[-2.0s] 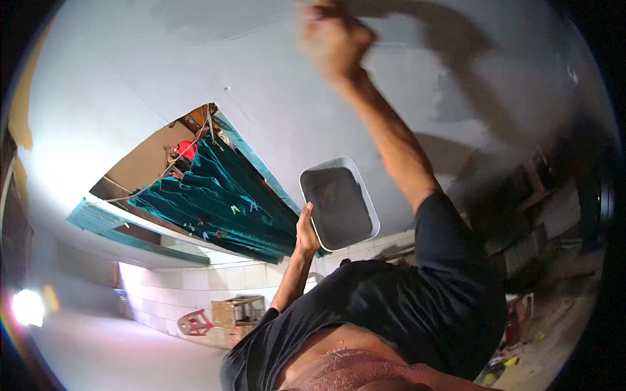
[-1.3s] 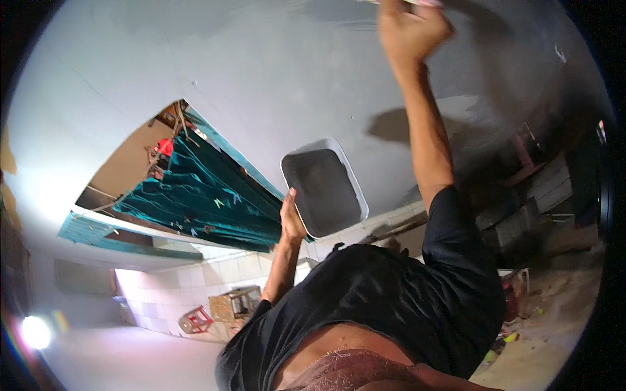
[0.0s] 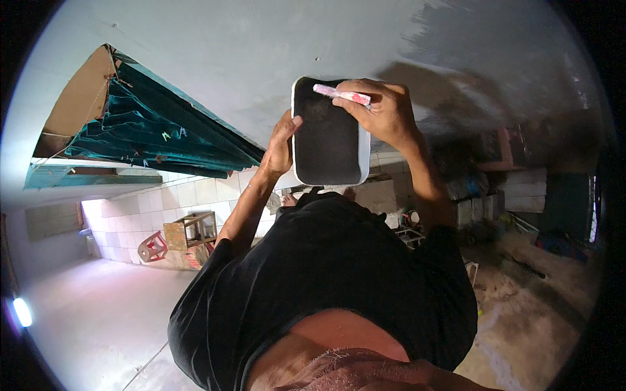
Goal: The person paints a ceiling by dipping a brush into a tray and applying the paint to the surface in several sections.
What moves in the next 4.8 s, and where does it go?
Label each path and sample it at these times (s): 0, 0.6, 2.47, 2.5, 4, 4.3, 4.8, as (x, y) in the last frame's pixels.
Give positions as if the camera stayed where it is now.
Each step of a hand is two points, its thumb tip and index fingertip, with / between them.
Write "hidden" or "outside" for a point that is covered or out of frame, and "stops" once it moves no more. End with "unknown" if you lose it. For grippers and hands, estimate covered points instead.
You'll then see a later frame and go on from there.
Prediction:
white rectangular paint tray: (331, 132) (330, 132) (254, 133) (254, 133) (236, 140) (247, 139) (248, 141)
pink and white paintbrush: (338, 94) (331, 98) outside outside hidden outside (105, 1)
left hand: (298, 117)/(313, 109) (298, 117)/(311, 108) (220, 133)/(236, 123) (218, 133)/(235, 123) (198, 141)/(219, 129) (210, 138)/(231, 129) (211, 139)/(233, 129)
right hand: (340, 104)/(344, 94) (333, 96)/(339, 96) outside outside unknown

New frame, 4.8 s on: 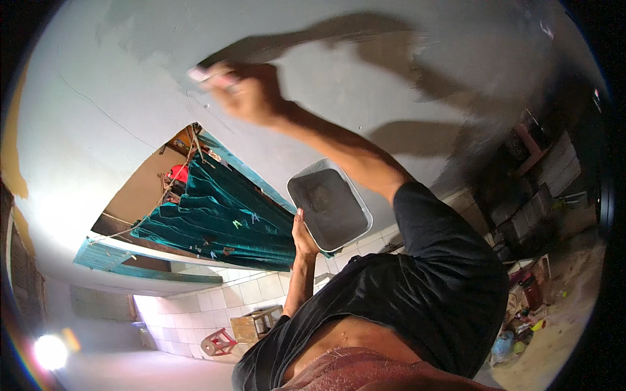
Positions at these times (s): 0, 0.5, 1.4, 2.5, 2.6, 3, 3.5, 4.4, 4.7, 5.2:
white rectangular paint tray: (330, 205) (328, 209) (334, 204) (353, 192) (355, 192) (361, 192) (356, 183) (371, 187) (373, 179) (380, 186)
pink and white paintbrush: (211, 78) (264, 68) (337, 40) (441, 82) (426, 102) (401, 108) (372, 155) (376, 157) (384, 178) (383, 148)
left hand: (298, 209)/(314, 199) (297, 215)/(311, 204) (302, 210)/(319, 201) (319, 192)/(332, 185) (324, 191)/(338, 183) (329, 191)/(346, 184) (325, 181)/(341, 173) (342, 176)/(357, 172) (344, 171)/(359, 165) (353, 174)/(364, 170)
right hand: (212, 88)/(213, 82) (256, 87)/(265, 89) (329, 45)/(335, 43) (450, 82)/(452, 81) (431, 100)/(434, 98) (404, 104)/(407, 101) (368, 156)/(377, 150) (378, 164)/(379, 155) (383, 187)/(386, 176) (384, 157)/(385, 146)

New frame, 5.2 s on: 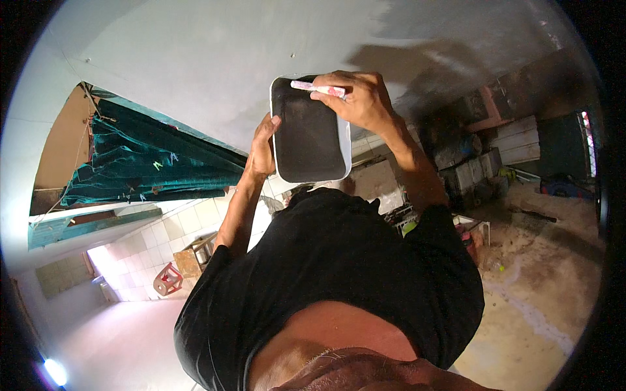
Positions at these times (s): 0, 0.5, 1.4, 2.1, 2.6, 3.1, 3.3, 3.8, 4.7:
white rectangular paint tray: (310, 130) (319, 125) (324, 127) (273, 129) (253, 145) (252, 143) (245, 148) (240, 149) (249, 143)
pink and white paintbrush: (317, 88) (317, 91) (328, 94) outside outside (452, 9) outside outside outside
left hand: (276, 115)/(292, 109) (285, 114)/(300, 105) (290, 115)/(304, 104) (234, 132)/(254, 119) (216, 151)/(236, 137) (213, 151)/(231, 134) (209, 155)/(227, 141) (202, 159)/(216, 139) (210, 152)/(229, 135)
right hand: (316, 99)/(319, 86) (311, 86)/(325, 95) (326, 93)/(331, 88) outside (246, 2)/outside (448, 8)/(451, 8) (396, 0)/outside outside outside

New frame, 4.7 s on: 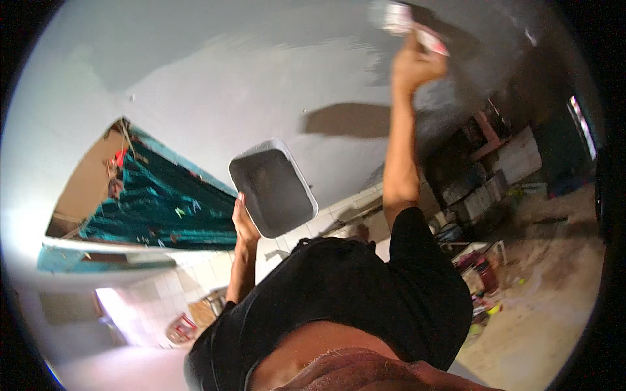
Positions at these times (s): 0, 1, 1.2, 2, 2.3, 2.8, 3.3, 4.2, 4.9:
white rectangular paint tray: (272, 189) (274, 187) (269, 186) (297, 171) (314, 160) (324, 169) (331, 168) (327, 171) (275, 186)
pink and white paintbrush: (411, 26) (451, 53) (347, 44) (382, 87) (332, 154) (328, 129) (328, 138) (346, 138) (303, 77)
left hand: (237, 195)/(254, 181) (240, 193)/(255, 180) (236, 190)/(252, 176) (261, 172)/(277, 162) (281, 154)/(300, 146) (292, 160)/(305, 153) (300, 158)/(312, 152) (298, 162)/(310, 157) (242, 190)/(259, 177)
right hand: (414, 27)/(416, 27) (452, 52)/(454, 53) (343, 53)/(345, 52) (388, 86)/(390, 79) (335, 163)/(336, 153) (328, 136)/(331, 126) (327, 136)/(331, 132) (345, 143)/(350, 136) (308, 83)/(312, 76)

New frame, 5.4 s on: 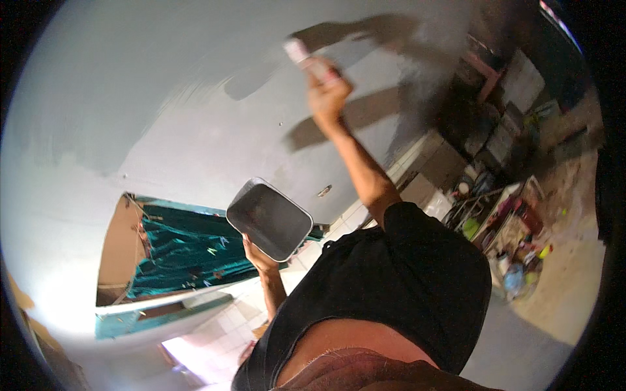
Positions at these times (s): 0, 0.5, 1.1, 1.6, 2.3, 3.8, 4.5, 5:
white rectangular paint tray: (269, 219) (259, 225) (260, 222) (261, 218) (261, 226) (294, 186) (311, 177) (309, 180)
pink and white paintbrush: (309, 62) (322, 48) (217, 136) (320, 69) (350, 60) (294, 159) (294, 148) (286, 159)
left hand: (243, 237)/(249, 218) (234, 241)/(241, 222) (233, 236)/(242, 219) (234, 231)/(242, 213) (235, 242)/(242, 222) (262, 196)/(277, 182) (280, 181)/(290, 170) (279, 184)/(289, 173)
right hand: (311, 70)/(311, 65) (322, 53)/(324, 50) (220, 145)/(218, 138) (322, 76)/(321, 71) (351, 65)/(352, 61) (288, 160)/(295, 150) (295, 149)/(298, 144) (284, 158)/(287, 154)

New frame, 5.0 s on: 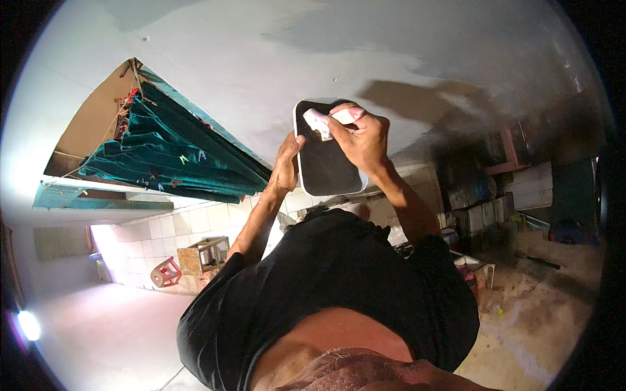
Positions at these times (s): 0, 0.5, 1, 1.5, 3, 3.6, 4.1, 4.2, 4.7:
white rectangular paint tray: (330, 149) (321, 149) (318, 147) (295, 150) (259, 157) (241, 171) stops
pink and white paintbrush: (330, 120) (338, 109) (330, 118) (320, 100) (346, 9) (121, 72) (239, 16) (162, 43) (333, 18)
left hand: (300, 136)/(312, 130) (288, 137)/(304, 132) (284, 137)/(300, 130) (260, 146)/(277, 137) (226, 163)/(241, 150) (208, 182)/(220, 164) (209, 184)/(221, 167) (206, 189)/(217, 171) (210, 185)/(223, 167)
right hand: (329, 118)/(334, 116) (340, 110)/(344, 107) (332, 122)/(335, 113) (322, 100)/(329, 90) (349, 12)/(357, 9) (125, 85)/(117, 81) (238, 25)/(234, 21) (159, 57)/(158, 61) (334, 23)/(336, 17)

